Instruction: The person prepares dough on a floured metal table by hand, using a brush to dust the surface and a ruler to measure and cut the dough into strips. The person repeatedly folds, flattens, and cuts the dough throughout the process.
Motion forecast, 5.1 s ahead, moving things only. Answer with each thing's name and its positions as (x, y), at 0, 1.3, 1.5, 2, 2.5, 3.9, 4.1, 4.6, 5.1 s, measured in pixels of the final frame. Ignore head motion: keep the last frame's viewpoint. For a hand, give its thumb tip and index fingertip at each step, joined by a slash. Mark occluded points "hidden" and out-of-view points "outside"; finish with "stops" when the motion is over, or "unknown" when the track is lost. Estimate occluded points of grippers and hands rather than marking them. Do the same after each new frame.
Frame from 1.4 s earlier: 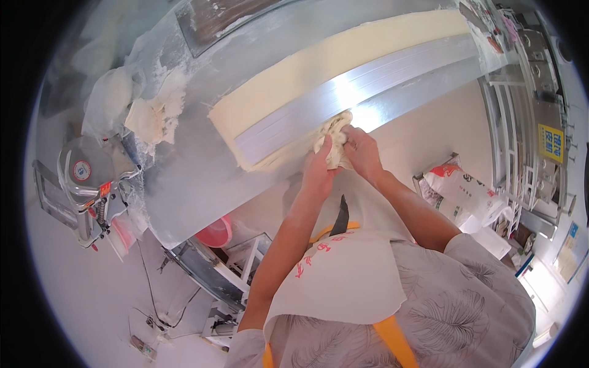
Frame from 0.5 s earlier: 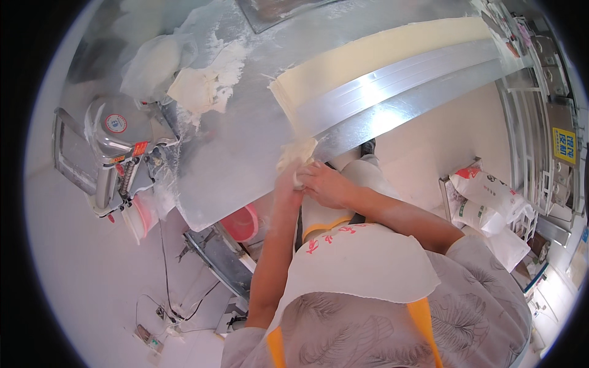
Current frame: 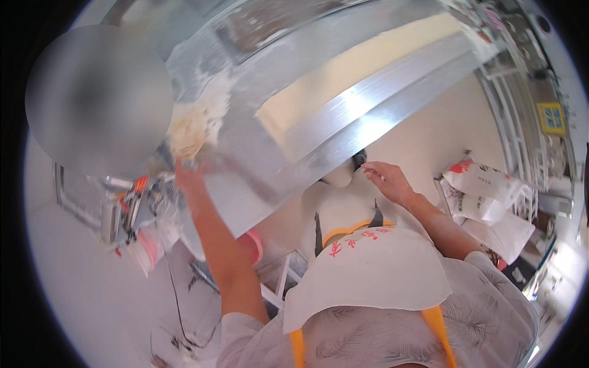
long wide metal ruler: (368, 95) (406, 55) (409, 54) (416, 52) (426, 52) (386, 84) (395, 78) (449, 48) (462, 35)
left hand: (182, 159)/(184, 155) (381, 99)/(374, 71) (381, 99)/(374, 71) (380, 99)/(371, 72) (381, 100)/(376, 72) (377, 108)/(357, 87) (373, 109)/(354, 87) (363, 102)/(333, 98) (367, 98)/(329, 111)
right hand: (369, 174)/(366, 167) (473, 49)/(470, 46) (472, 49)/(471, 46) (471, 48)/(471, 45) (472, 49)/(472, 46) (473, 47)/(471, 48) (474, 50)/(472, 50) (464, 51)/(463, 52) (485, 41)/(483, 39)

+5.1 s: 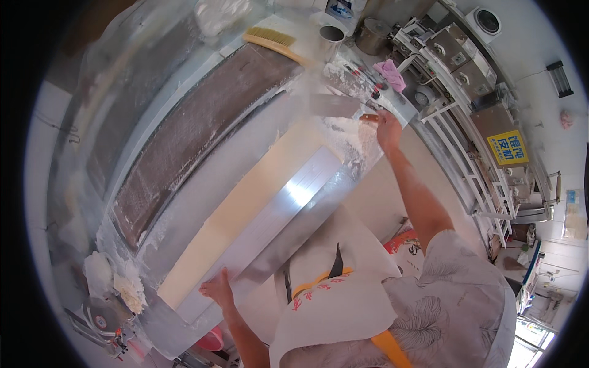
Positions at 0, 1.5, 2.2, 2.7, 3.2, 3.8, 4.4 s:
red and black utility knife: (366, 76) (386, 100) (317, 139) (310, 166) (304, 173) (307, 179) (303, 181)
left hand: (225, 269)/(201, 285) (221, 278)/(207, 285) (279, 166)/(285, 161) (289, 150)/(291, 145) (275, 160)/(281, 155) (249, 164)/(250, 155) (261, 165)/(266, 157)
right hand: (379, 118)/(377, 113) (397, 106)/(396, 112) (348, 140)/(341, 142) (324, 163)/(321, 174) (322, 174)/(313, 183) (322, 179)/(313, 187) (318, 186)/(311, 191)

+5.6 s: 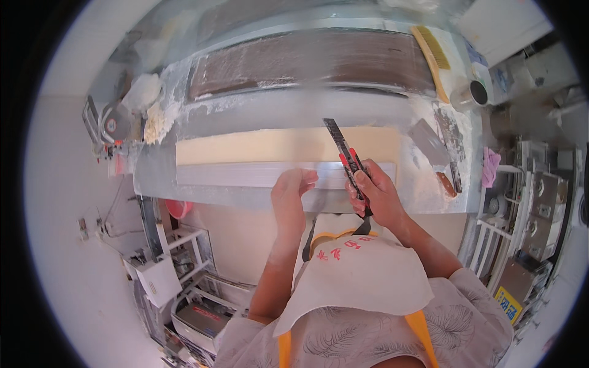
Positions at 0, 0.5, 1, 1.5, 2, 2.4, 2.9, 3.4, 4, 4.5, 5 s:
red and black utility knife: (352, 166) (248, 152) (189, 153) (190, 158) (188, 156) (185, 161) (183, 164) (187, 162) (218, 161) (255, 160) (260, 158)
left hand: (295, 170)/(305, 173) (245, 177)/(214, 174) (212, 170)/(197, 179) (200, 176)/(191, 183) (201, 176)/(190, 180) (230, 168)/(202, 169) (239, 173)/(204, 170) (238, 174)/(203, 169) (238, 174)/(204, 170) (240, 175)/(204, 170) (260, 175)/(229, 168)
right hand: (358, 173)/(354, 180) (251, 160)/(263, 164) (193, 158)/(199, 152) (192, 162)/(193, 157) (190, 161)/(193, 155) (191, 162)/(195, 157) (190, 165)/(192, 162) (192, 163)/(196, 162) (225, 165)/(227, 160) (263, 163)/(265, 160) (273, 160)/(276, 158)

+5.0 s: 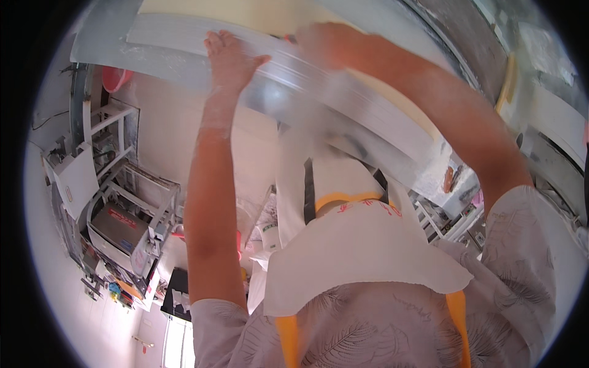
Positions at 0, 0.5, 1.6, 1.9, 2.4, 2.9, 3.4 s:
red and black utility knife: (289, 39) hidden (332, 59) (373, 87) (423, 128) (440, 146) (462, 159)
left hand: (266, 60)/(221, 33) (350, 94)/(300, 78) (366, 106)/(306, 76) (362, 105)/(303, 76) (353, 104)/(296, 73) stops
right hand: (311, 51)/(312, 51) (327, 37)/(319, 36) (352, 74)/(352, 72) (393, 105)/(388, 100) (433, 140)/(434, 137) (449, 159)/(450, 156) (463, 174)/(468, 171)

